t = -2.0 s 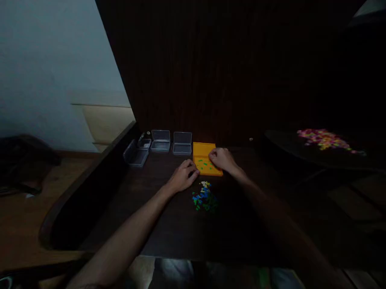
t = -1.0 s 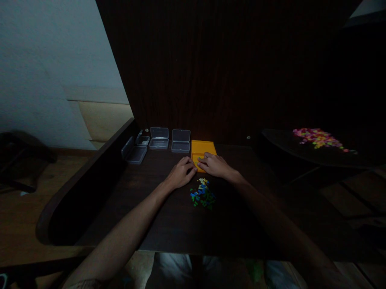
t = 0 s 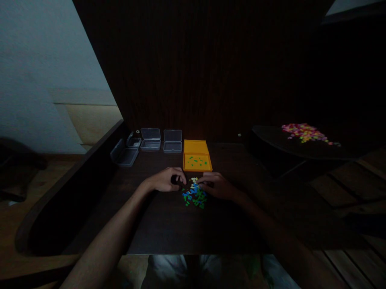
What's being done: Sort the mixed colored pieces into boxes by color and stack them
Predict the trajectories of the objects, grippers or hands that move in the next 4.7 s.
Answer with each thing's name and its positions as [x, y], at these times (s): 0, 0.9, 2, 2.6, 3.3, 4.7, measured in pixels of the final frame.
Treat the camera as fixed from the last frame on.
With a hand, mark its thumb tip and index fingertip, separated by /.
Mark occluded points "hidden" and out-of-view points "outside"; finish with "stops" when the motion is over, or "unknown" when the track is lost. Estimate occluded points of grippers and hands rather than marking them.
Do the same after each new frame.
small green piece: hidden hidden hidden hidden [201, 183] [204, 173]
left hand: [178, 188]/[186, 186] [185, 176]/[186, 175] [186, 165]/[187, 164] [180, 160]/[184, 160] [190, 171]/[195, 170] [204, 176]/[200, 173]
right hand: [200, 185]/[196, 185] [203, 197]/[200, 197] [201, 195]/[200, 195] [200, 193]/[201, 196] [202, 186]/[200, 186] [204, 174]/[202, 174]

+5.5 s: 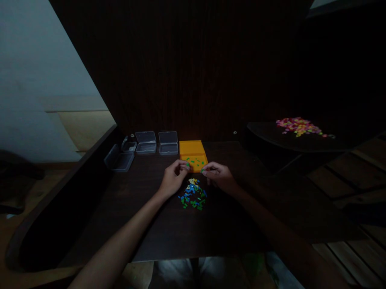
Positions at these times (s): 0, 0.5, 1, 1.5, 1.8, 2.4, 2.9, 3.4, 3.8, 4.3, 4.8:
small green piece: [188, 165] [183, 159] [184, 159] stops
small green piece: [203, 169] [203, 158] [201, 157] hidden hidden hidden hidden hidden hidden hidden hidden
left hand: [189, 167]/[189, 166] [183, 161]/[185, 158] [181, 160]/[183, 159] [184, 160]/[185, 159] [183, 161]/[185, 160] [179, 159]/[184, 159] [180, 161]/[185, 161] [195, 189]/[200, 187] [187, 189]/[193, 189] [190, 189]/[194, 191] [191, 190]/[196, 190]
right hand: [202, 172]/[203, 171] [204, 159]/[201, 159] [204, 158]/[200, 158] [205, 155]/[202, 157] [202, 156]/[198, 158] [197, 155]/[196, 157] [201, 157]/[198, 158] [203, 190]/[202, 192] [207, 190]/[206, 191] [204, 192]/[201, 190] [204, 192]/[201, 190]

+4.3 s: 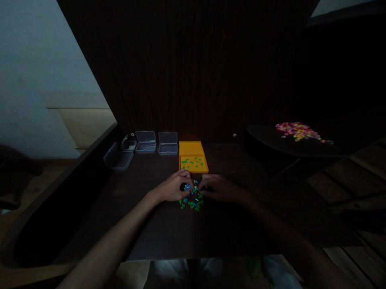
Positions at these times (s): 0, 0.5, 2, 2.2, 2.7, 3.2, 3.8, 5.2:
left hand: [188, 190]/[192, 192] [189, 191]/[194, 191] [190, 193]/[196, 193] [189, 192]/[195, 192] [190, 193]/[195, 193] [192, 194]/[196, 193] [193, 194]/[196, 194] [188, 177]/[190, 178]

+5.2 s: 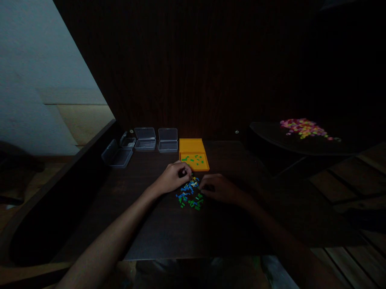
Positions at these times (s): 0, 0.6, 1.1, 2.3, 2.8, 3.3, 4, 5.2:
left hand: [188, 175]/[190, 176] [186, 158]/[188, 157] unknown

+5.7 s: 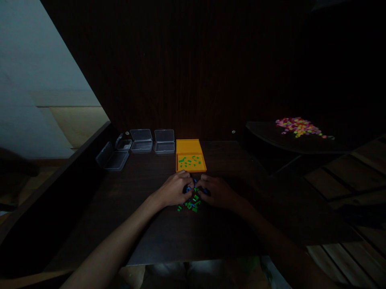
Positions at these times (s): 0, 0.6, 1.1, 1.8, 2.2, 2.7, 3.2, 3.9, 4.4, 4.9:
pinch of small green pieces: hidden hidden hidden hidden hidden hidden hidden [194, 193] [192, 187] [185, 167]
pinch of small green pieces: hidden hidden hidden hidden hidden hidden hidden [198, 191] [199, 185] [197, 162]
left hand: [190, 190]/[192, 191] [193, 191]/[196, 191] [193, 191]/[195, 191] [192, 191]/[196, 192] [193, 192]/[197, 193] [192, 192]/[194, 193] [191, 193]/[194, 193] [191, 194]/[194, 193] [189, 186]/[192, 186] [183, 165]/[185, 166]
right hand: [200, 193]/[197, 190] [201, 193]/[199, 191] [202, 193]/[199, 191] [201, 192]/[199, 192] [200, 192]/[198, 192] [203, 192]/[198, 190] [202, 193]/[199, 192] [201, 194]/[198, 193] [202, 186]/[200, 186] [199, 161]/[198, 163]

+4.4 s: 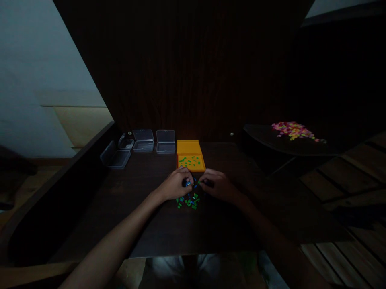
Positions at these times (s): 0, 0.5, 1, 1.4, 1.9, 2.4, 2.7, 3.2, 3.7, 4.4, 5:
pinch of small green pieces: [192, 185] [185, 166] [187, 164] stops
pinch of small green pieces: [199, 182] [197, 161] [194, 160] stops
left hand: [189, 184]/[192, 185] [184, 165]/[185, 165] [187, 166]/[187, 166] [186, 166]/[187, 166] [179, 161]/[181, 162] [183, 183]/[188, 186] [188, 191]/[193, 192] [190, 197]/[193, 199] [192, 198]/[196, 198] stops
right hand: [202, 184]/[200, 184] [199, 161]/[197, 163] [196, 160]/[194, 162] [195, 162]/[192, 162] [198, 162]/[194, 162] [199, 189]/[195, 187] [200, 196]/[195, 195] [203, 196]/[197, 197] stops

